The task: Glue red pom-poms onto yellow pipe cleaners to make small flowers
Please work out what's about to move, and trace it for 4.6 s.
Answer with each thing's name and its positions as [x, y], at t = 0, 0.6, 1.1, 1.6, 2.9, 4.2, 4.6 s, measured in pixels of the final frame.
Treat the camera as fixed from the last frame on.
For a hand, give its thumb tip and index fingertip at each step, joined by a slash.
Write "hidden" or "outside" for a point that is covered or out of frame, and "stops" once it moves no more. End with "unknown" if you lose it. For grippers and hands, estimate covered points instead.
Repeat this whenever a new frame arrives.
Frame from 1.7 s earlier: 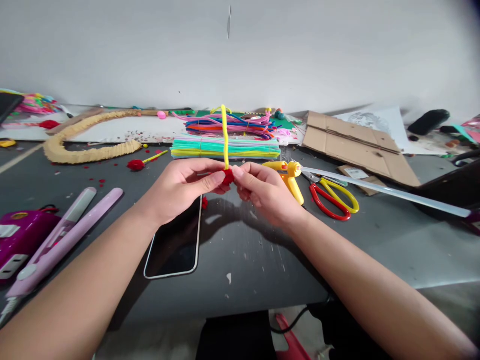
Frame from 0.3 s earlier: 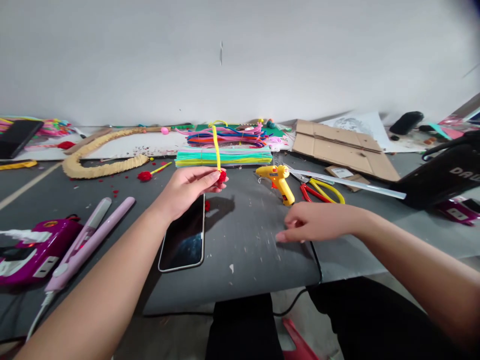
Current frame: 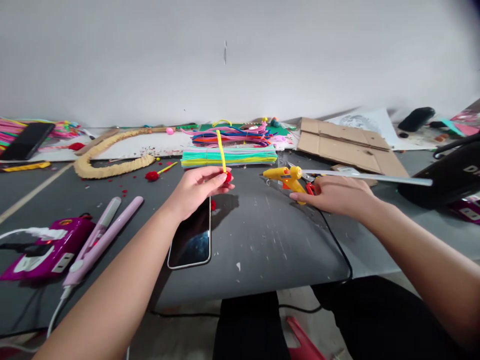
red flower with yellow pipe cleaner stem: [224, 166] [220, 160] [227, 166] [230, 166] [232, 166] [223, 158] [213, 154]
yellow hot glue gun: [289, 177] [277, 172] [269, 180] [269, 181] [269, 180] [269, 179] [278, 176]
left hand: [228, 175]/[232, 171] [228, 177]/[227, 171] [235, 182]/[233, 175] [238, 185]/[235, 176] [236, 182]/[233, 176] [226, 173]/[222, 168] [218, 168]/[214, 164]
right hand: [293, 195]/[318, 200] [264, 183]/[265, 188] [253, 190]/[258, 197] [254, 192]/[260, 200] [254, 192]/[262, 199] [254, 189]/[259, 196] [264, 186]/[271, 184]

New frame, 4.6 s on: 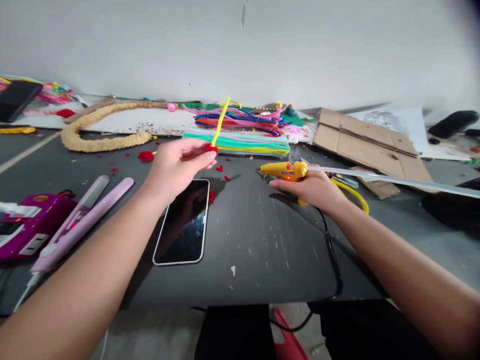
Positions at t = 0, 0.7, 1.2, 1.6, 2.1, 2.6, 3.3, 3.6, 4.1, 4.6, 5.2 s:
red flower with yellow pipe cleaner stem: [215, 138] [209, 132] [215, 136] [219, 138] [222, 142] [223, 142] [228, 147] [235, 156] stops
small red fuzzy piece: hidden [224, 179] hidden hidden hidden hidden [235, 180] [238, 170] stops
left hand: [220, 156]/[215, 150] [214, 152]/[212, 146] [218, 155]/[214, 149] [222, 158]/[218, 151] [224, 161]/[219, 153] [224, 162]/[219, 154] [233, 169]/[226, 163] [244, 179]/[233, 169] stops
right hand: [272, 183]/[279, 181] [228, 184]/[232, 181] [239, 187]/[235, 193] [239, 189]/[240, 192] [241, 190]/[240, 195] [243, 191]/[241, 196] [237, 174]/[240, 183] [242, 164]/[242, 174] stops

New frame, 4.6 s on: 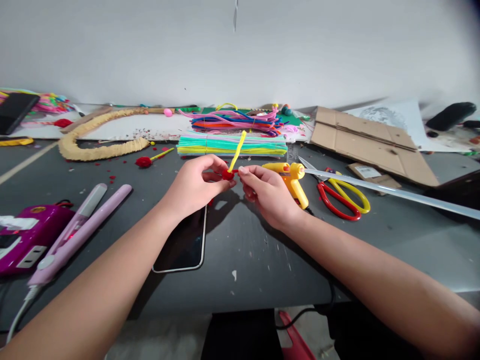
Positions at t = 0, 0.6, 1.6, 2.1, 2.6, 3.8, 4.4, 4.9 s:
red flower with yellow pipe cleaner stem: [234, 161] [235, 159] [230, 160] [214, 147] [215, 146] [214, 149] [220, 162] [221, 162]
small red fuzzy piece: [210, 203] [210, 203] [210, 203] [210, 203] [211, 201] [230, 193] [230, 173] hidden
left hand: [242, 183]/[229, 175] [243, 183]/[230, 175] [241, 183]/[229, 175] [226, 171]/[223, 162] [224, 171]/[223, 162] [225, 173]/[222, 165] [240, 184]/[233, 173] [240, 183]/[232, 173]
right hand: [237, 167]/[239, 177] [238, 167]/[238, 176] [233, 172]/[237, 186] [217, 203]/[210, 198] [219, 198]/[214, 201] [234, 189]/[232, 194] [230, 168]/[233, 175] [229, 172]/[231, 179]

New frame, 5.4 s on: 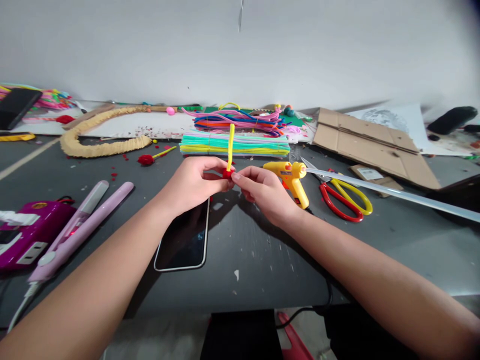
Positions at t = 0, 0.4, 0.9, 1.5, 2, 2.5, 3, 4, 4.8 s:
red flower with yellow pipe cleaner stem: [229, 160] [233, 156] [236, 156] [240, 156] [242, 156] [243, 154] [241, 153] [221, 148] [222, 141]
yellow hot glue gun: [291, 175] [291, 175] [291, 175] [291, 175] [291, 175] [291, 175] [291, 175] [291, 175] [290, 165]
left hand: [242, 185]/[240, 173] [234, 174]/[240, 167] [237, 176]/[242, 166] [240, 175]/[240, 165] [239, 177]/[240, 166] [237, 175]/[240, 165] [237, 172]/[239, 161] [228, 163]/[225, 157] [219, 155]/[221, 149]
right hand: [230, 173]/[235, 182] [233, 172]/[237, 182] [238, 167]/[240, 181] [237, 168]/[241, 182] [237, 169]/[242, 182] [241, 167]/[243, 180] [240, 168]/[241, 179] [237, 216]/[246, 218] [282, 177]/[294, 183]

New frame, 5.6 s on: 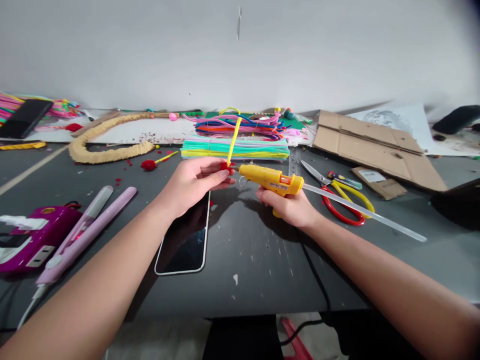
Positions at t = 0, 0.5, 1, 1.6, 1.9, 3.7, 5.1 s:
red flower with yellow pipe cleaner stem: [230, 154] [232, 156] [233, 156] [234, 155] [235, 156] [199, 137] [208, 143]
left hand: [233, 173]/[234, 165] [235, 176]/[235, 166] [235, 177]/[235, 166] [235, 175]/[234, 164] [237, 176]/[235, 165] [206, 156]/[204, 147] [215, 161]/[213, 155]
right hand: [258, 193]/[260, 198] [261, 196]/[264, 200] [261, 197]/[266, 201] [261, 195]/[265, 200] [260, 195]/[263, 199] [220, 175]/[216, 177] [223, 195]/[219, 199]

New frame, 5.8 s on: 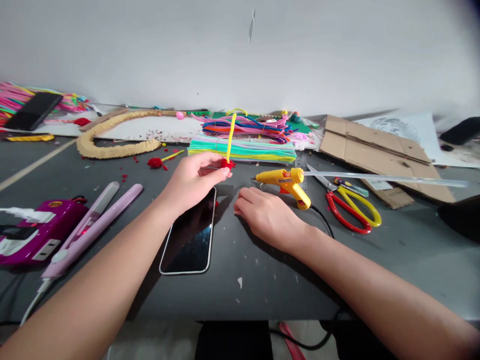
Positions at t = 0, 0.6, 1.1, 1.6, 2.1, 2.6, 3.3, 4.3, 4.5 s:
red flower with yellow pipe cleaner stem: [229, 151] [230, 152] [228, 153] [233, 156] [243, 164] stops
small red fuzzy piece: [235, 213] [236, 209] [237, 206] [240, 186] [246, 178] hidden hidden hidden hidden
left hand: [234, 170]/[230, 163] [234, 171]/[230, 164] [236, 173]/[229, 167] [240, 179]/[236, 167] [251, 190]/[243, 176] [253, 186]/[245, 177] [253, 189]/[245, 180] [245, 190]/[249, 179] [247, 182]/[250, 177]
right hand: [239, 208]/[241, 214] [247, 211]/[245, 219] [241, 202]/[241, 206] [244, 187]/[245, 194] [247, 175]/[246, 185] [247, 176]/[249, 188] [245, 177]/[246, 190] [243, 177]/[248, 192] [244, 176]/[249, 194]

